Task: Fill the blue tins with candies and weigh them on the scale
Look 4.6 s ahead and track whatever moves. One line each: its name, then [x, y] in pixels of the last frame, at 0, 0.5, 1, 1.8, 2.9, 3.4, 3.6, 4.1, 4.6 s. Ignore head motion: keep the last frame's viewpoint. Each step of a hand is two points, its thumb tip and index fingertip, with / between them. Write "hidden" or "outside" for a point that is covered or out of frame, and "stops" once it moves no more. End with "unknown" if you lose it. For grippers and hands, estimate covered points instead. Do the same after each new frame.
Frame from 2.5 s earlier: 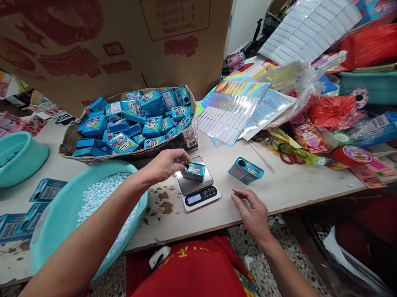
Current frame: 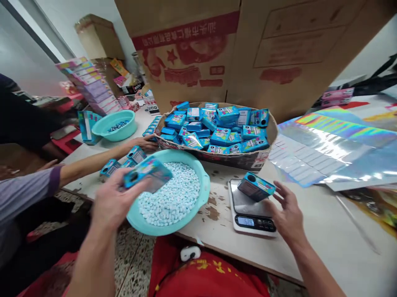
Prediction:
blue candy tin: [149, 175] [131, 178] [116, 180] stops
blue candy tin: [256, 187] [256, 187] [256, 187] [188, 174] [226, 182] [263, 191] stops
right hand: [264, 198]/[276, 183] [302, 215]/[300, 206] [284, 205]/[296, 194] [186, 183]/[191, 170] [224, 190]/[230, 177] [262, 197]/[269, 185] [276, 206]/[287, 191] [306, 225]/[310, 217] [280, 215]/[296, 201]

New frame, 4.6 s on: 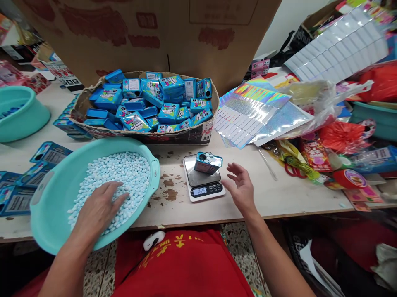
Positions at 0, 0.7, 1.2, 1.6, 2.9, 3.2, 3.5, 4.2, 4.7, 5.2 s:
blue candy tin: [208, 163] [127, 156] [163, 156] [205, 164] [206, 164] [192, 157] [114, 164] [107, 174] [58, 184] outside
left hand: [126, 193]/[124, 185] [100, 194]/[102, 188] [106, 198]/[107, 190] [118, 194]/[116, 187] unknown
right hand: [221, 180]/[232, 164] [134, 163]/[127, 149] [160, 167]/[166, 151] [204, 172]/[210, 158] [221, 174]/[228, 162] [193, 164]/[196, 152] [119, 172]/[111, 158] [114, 176]/[105, 166] [85, 184]/[87, 158] unknown

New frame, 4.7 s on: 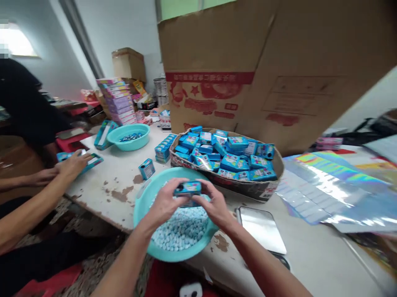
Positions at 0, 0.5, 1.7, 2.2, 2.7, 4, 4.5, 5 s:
blue candy tin: [188, 190] [130, 171] [138, 174] hidden hidden hidden hidden hidden
blue candy tin: hidden hidden [251, 187] [206, 202] [192, 202] [196, 198] [203, 190] [200, 193]
handful of pale blue candies: hidden hidden hidden [178, 197] [181, 188] hidden hidden hidden
left hand: [188, 195]/[187, 178] [133, 170]/[127, 168] [204, 215]/[198, 204] [180, 184]/[180, 189] [178, 170]/[177, 176] [184, 180]/[187, 177] [185, 192]/[187, 179] unknown

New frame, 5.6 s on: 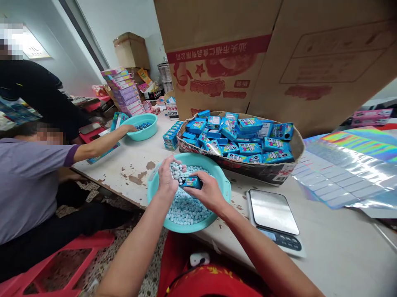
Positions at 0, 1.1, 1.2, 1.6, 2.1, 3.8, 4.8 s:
blue candy tin: [190, 182] [194, 174] [194, 180] [195, 178] [248, 187] [278, 204] [278, 204]
handful of pale blue candies: [177, 171] [185, 169] [188, 174] hidden hidden hidden hidden
left hand: [175, 155]/[175, 160] [183, 151]/[181, 158] [182, 150]/[182, 159] [188, 150]/[188, 162] [202, 188]/[195, 183] [180, 168]/[183, 172] [183, 158]/[183, 162]
right hand: [185, 188]/[189, 177] [189, 183]/[192, 173] [189, 184]/[193, 174] [191, 184]/[193, 174] [249, 189]/[254, 176] unknown

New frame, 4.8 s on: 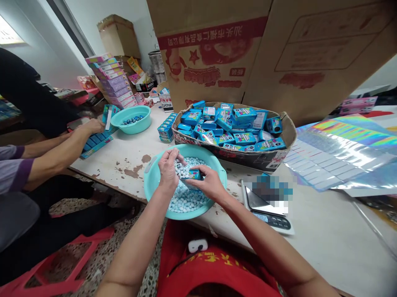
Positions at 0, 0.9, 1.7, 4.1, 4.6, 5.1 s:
blue candy tin: [270, 187] [270, 187] [270, 187] [270, 187] [270, 187] [260, 172]
blue candy tin: [192, 175] [195, 178] [203, 172] [236, 181] [329, 212] [328, 213]
left hand: [178, 149]/[178, 153] [192, 160]/[193, 158] unknown
right hand: [186, 181]/[189, 171] [189, 184]/[192, 173] [200, 175]/[203, 164] [248, 192]/[252, 174] [345, 213]/[355, 210] [263, 176]/[269, 168]

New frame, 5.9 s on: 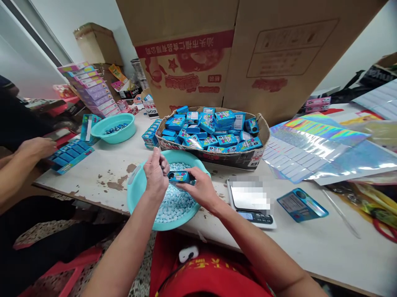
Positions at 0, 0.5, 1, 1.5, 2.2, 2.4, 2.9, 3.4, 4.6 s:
blue candy tin: [179, 177] [249, 179] [252, 180] [252, 180] [252, 180] [252, 180] [211, 173] [217, 173] [257, 183]
left hand: [159, 145]/[162, 158] [176, 191]/[172, 185] [183, 193]/[178, 191] [160, 164]/[161, 165] [176, 174]/[171, 175] [185, 180]/[181, 182] [203, 165]/[209, 168] [195, 155]/[195, 156] [182, 180]/[179, 177]
right hand: [176, 184]/[180, 173] [249, 182]/[254, 177] [307, 210]/[313, 204] [311, 211]/[316, 207] [269, 196]/[276, 186] [250, 185]/[255, 176] [210, 180]/[210, 169] [218, 180]/[221, 168] [291, 211]/[292, 206]

